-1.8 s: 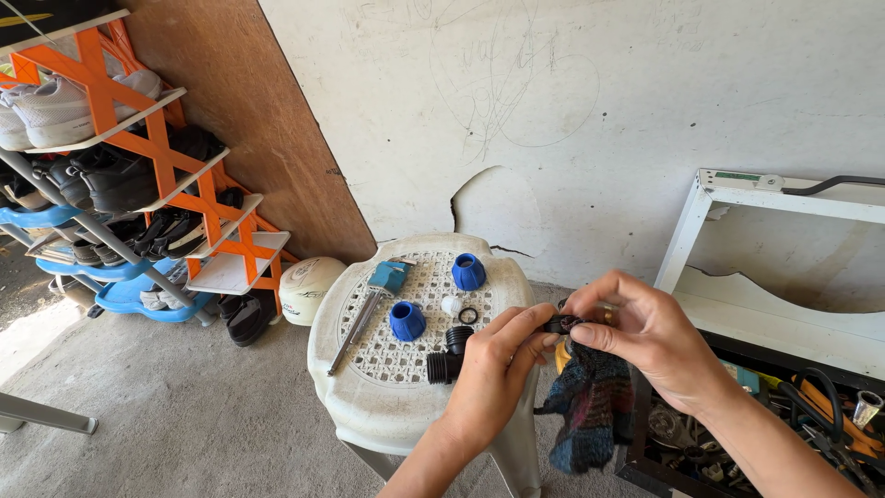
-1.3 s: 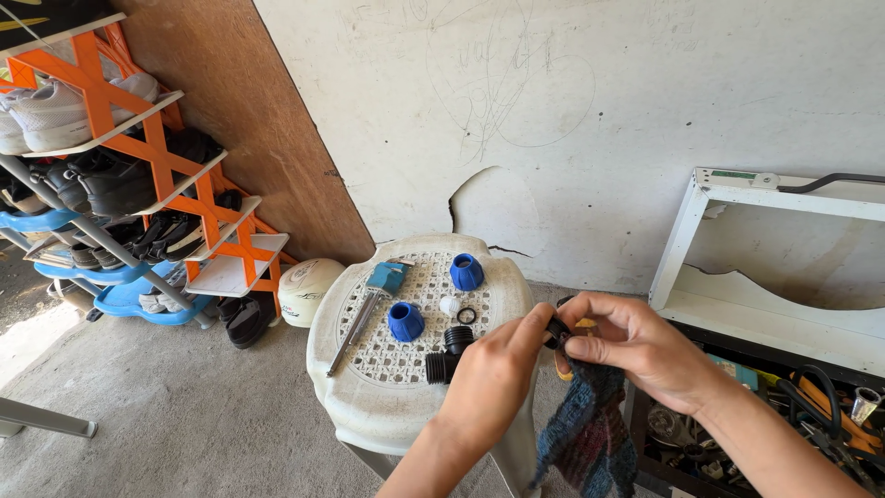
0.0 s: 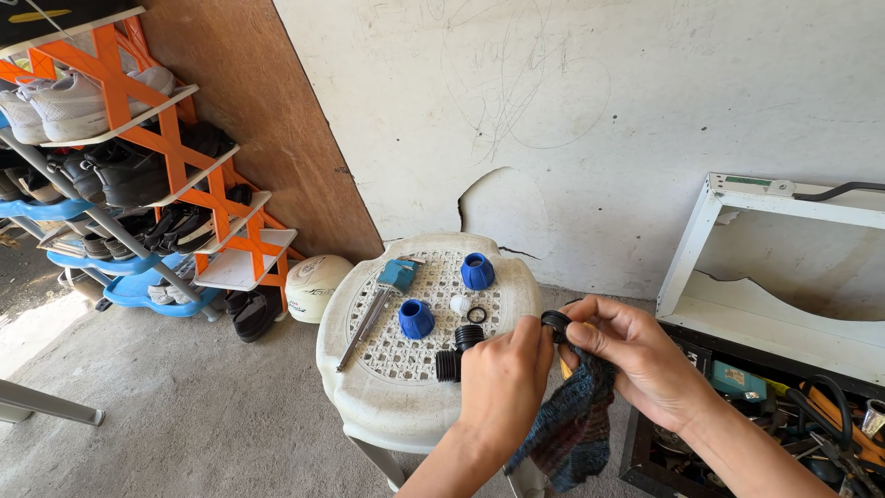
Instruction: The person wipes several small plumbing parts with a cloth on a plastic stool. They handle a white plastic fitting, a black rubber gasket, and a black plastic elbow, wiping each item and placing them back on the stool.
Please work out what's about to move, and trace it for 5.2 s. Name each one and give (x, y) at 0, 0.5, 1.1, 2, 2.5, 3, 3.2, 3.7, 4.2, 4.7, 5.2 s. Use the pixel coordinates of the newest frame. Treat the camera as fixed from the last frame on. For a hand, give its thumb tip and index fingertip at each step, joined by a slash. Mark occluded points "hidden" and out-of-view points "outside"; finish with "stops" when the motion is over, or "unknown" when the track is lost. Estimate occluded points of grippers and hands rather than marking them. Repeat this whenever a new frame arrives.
black rubber gasket ring: (555, 325) (554, 324) (552, 321) (548, 326) (552, 327) (554, 327) (549, 325) (551, 320) (538, 309) (547, 315) (548, 322)
dark blue and red knitted cloth: (571, 422) (572, 420) (578, 425) (573, 419) (583, 417) (584, 411) (576, 422) (585, 423) (567, 418) (582, 406) (573, 416)
left hand: (548, 333)/(532, 346) (550, 335)/(532, 347) (546, 325)/(552, 362) (545, 330)/(531, 328) (552, 338)/(540, 335) (553, 335)/(541, 330) (544, 328)/(544, 335) (547, 329)/(533, 330) (536, 313)/(544, 332) (544, 318)/(538, 345) (542, 324)/(544, 349)

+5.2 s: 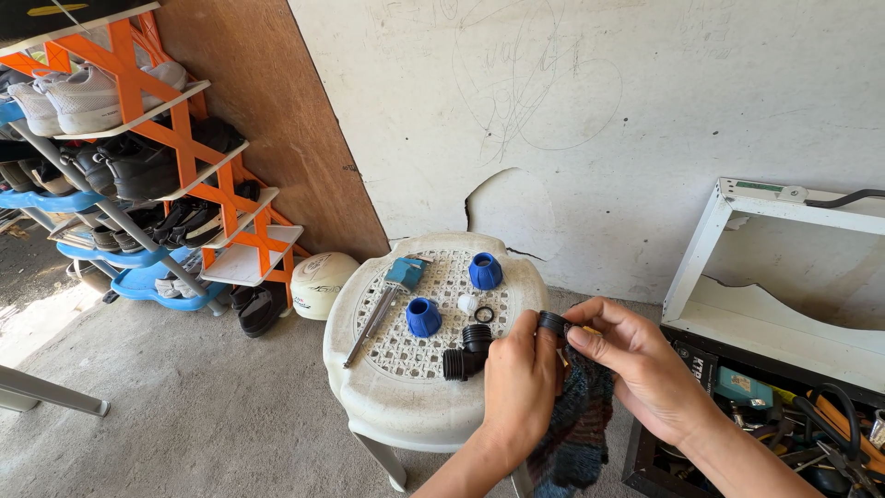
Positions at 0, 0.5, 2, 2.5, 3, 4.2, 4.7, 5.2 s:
black rubber gasket ring: (553, 324) (556, 324) (556, 314) (574, 310) (577, 317) (583, 330) (585, 325) (582, 315)
dark blue and red knitted cloth: (578, 418) (583, 413) (582, 414) (614, 394) (599, 403) (609, 387) stops
left hand: (547, 326)/(549, 350) (550, 327)/(536, 344) (549, 319)/(564, 357) (568, 321)/(558, 294) (579, 338)/(566, 321) (579, 350)/(580, 329) (579, 343)/(583, 331) (577, 329)/(581, 311)
right hand: (575, 336)/(563, 327) (576, 337)/(570, 325) (582, 334)/(573, 320) (596, 329)/(582, 314) (601, 333)/(592, 319) (595, 320)/(587, 310) (596, 318)/(586, 312) (608, 312)/(600, 302)

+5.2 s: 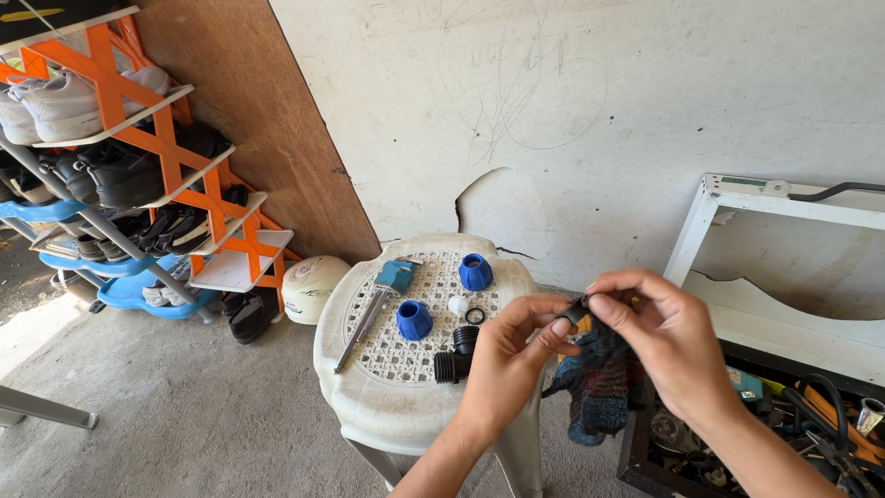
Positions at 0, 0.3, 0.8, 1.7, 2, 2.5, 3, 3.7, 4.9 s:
black rubber gasket ring: (574, 313) (563, 308) (564, 311) (562, 315) (561, 313) (558, 313) (554, 311) (569, 318) (574, 330)
dark blue and red knitted cloth: (599, 379) (600, 376) (595, 383) (591, 388) (591, 391) (588, 391) (589, 393) (599, 382) (599, 415)
left hand: (568, 327)/(573, 308) (561, 321)/(563, 304) (561, 322)/(564, 305) (560, 327)/(563, 310) (564, 325)/(561, 316) (543, 313)/(556, 312) (531, 309)/(548, 303) (579, 340)/(571, 295) (587, 349)/(580, 312)
right hand: (599, 309)/(591, 299) (590, 313)/(584, 301) (585, 316)/(580, 304) (580, 315)/(576, 307) (578, 319)/(574, 314) (583, 311)/(577, 307) (578, 318)/(566, 309) (604, 306)/(596, 298) (598, 345)/(574, 350)

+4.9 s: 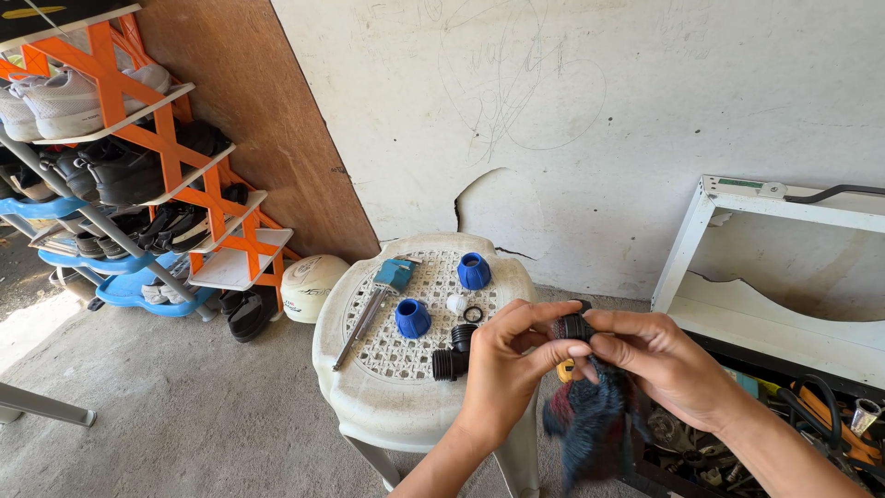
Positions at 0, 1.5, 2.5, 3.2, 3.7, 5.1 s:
black rubber gasket ring: (571, 329) (546, 323) (560, 328) (564, 324) (558, 332) (570, 330)
dark blue and red knitted cloth: (596, 414) (605, 417) (603, 401) (609, 372) (605, 409) (595, 412)
left hand: (584, 348)/(578, 311) (525, 301)/(540, 334) (577, 350)/(560, 312) (572, 376)/(582, 353) (554, 335)/(573, 330) (563, 334)/(548, 308)
right hand: (595, 344)/(571, 349) (552, 349)/(545, 328) (581, 313)/(565, 339) (572, 347)/(572, 331) (570, 367)/(564, 344) (587, 345)/(572, 344)

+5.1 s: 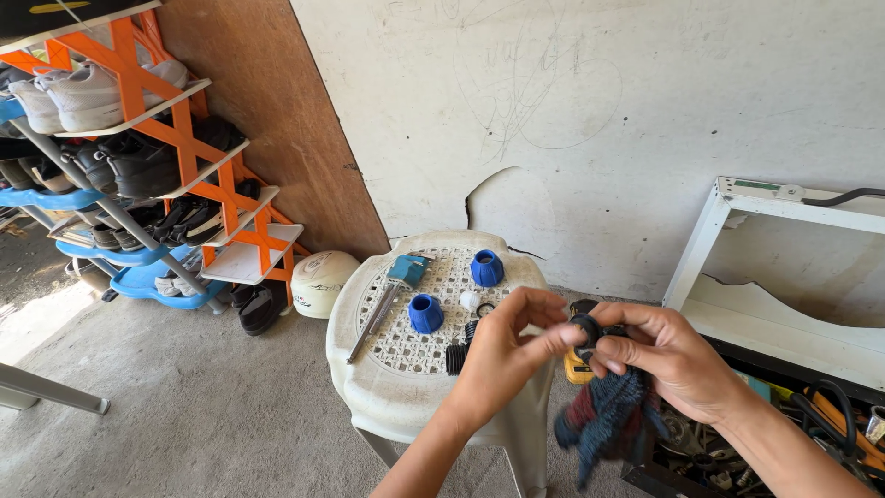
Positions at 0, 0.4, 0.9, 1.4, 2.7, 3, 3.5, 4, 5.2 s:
black rubber gasket ring: (584, 329) (563, 335) (571, 342) (564, 331) (574, 338) (563, 336) (566, 342) (592, 338) (569, 341)
dark blue and red knitted cloth: (607, 412) (619, 396) (599, 418) (621, 413) (630, 427) (603, 377) (615, 418) (623, 435) (626, 428)
left hand: (578, 333)/(562, 307) (554, 314)/(565, 336) (571, 328)/(564, 333) (570, 333)/(562, 325) (572, 360)/(571, 321) (549, 334)/(560, 327) (556, 334)/(569, 345) (560, 363)/(583, 318) (564, 345)/(562, 327)
right hand: (600, 345)/(585, 344) (590, 360)/(571, 333) (581, 351)/(563, 349) (579, 345)/(564, 345) (587, 352)/(579, 339) (577, 364)/(570, 343) (576, 360)/(567, 350) (604, 332)/(579, 339) (578, 355)/(570, 347)

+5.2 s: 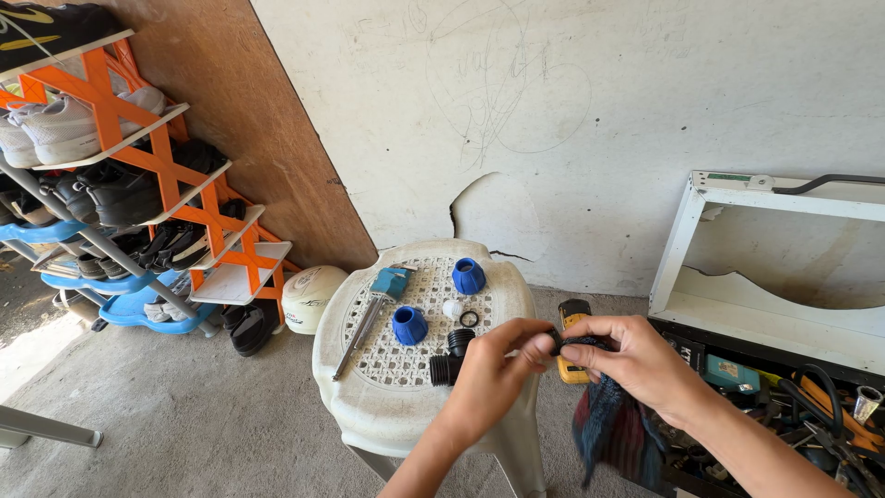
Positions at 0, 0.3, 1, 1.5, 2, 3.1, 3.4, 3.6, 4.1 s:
dark blue and red knitted cloth: (615, 425) (589, 380) (603, 413) (602, 417) (622, 405) (607, 423) (609, 365) (625, 396) (598, 390)
left hand: (548, 346)/(546, 328) (544, 340)/(546, 325) (554, 356)/(556, 328) (559, 344)/(563, 329) (554, 341)/(557, 326) (558, 352)/(550, 319) (519, 325)/(542, 349) (516, 322)/(552, 352) (529, 321)/(556, 354)
right hand: (565, 355)/(558, 347) (556, 360)/(549, 352) (575, 340)/(563, 345) (571, 350)/(570, 345) (569, 351)/(566, 334) (573, 346)/(567, 346) (569, 354)/(552, 340) (590, 316)/(583, 300) (563, 335)/(558, 319)

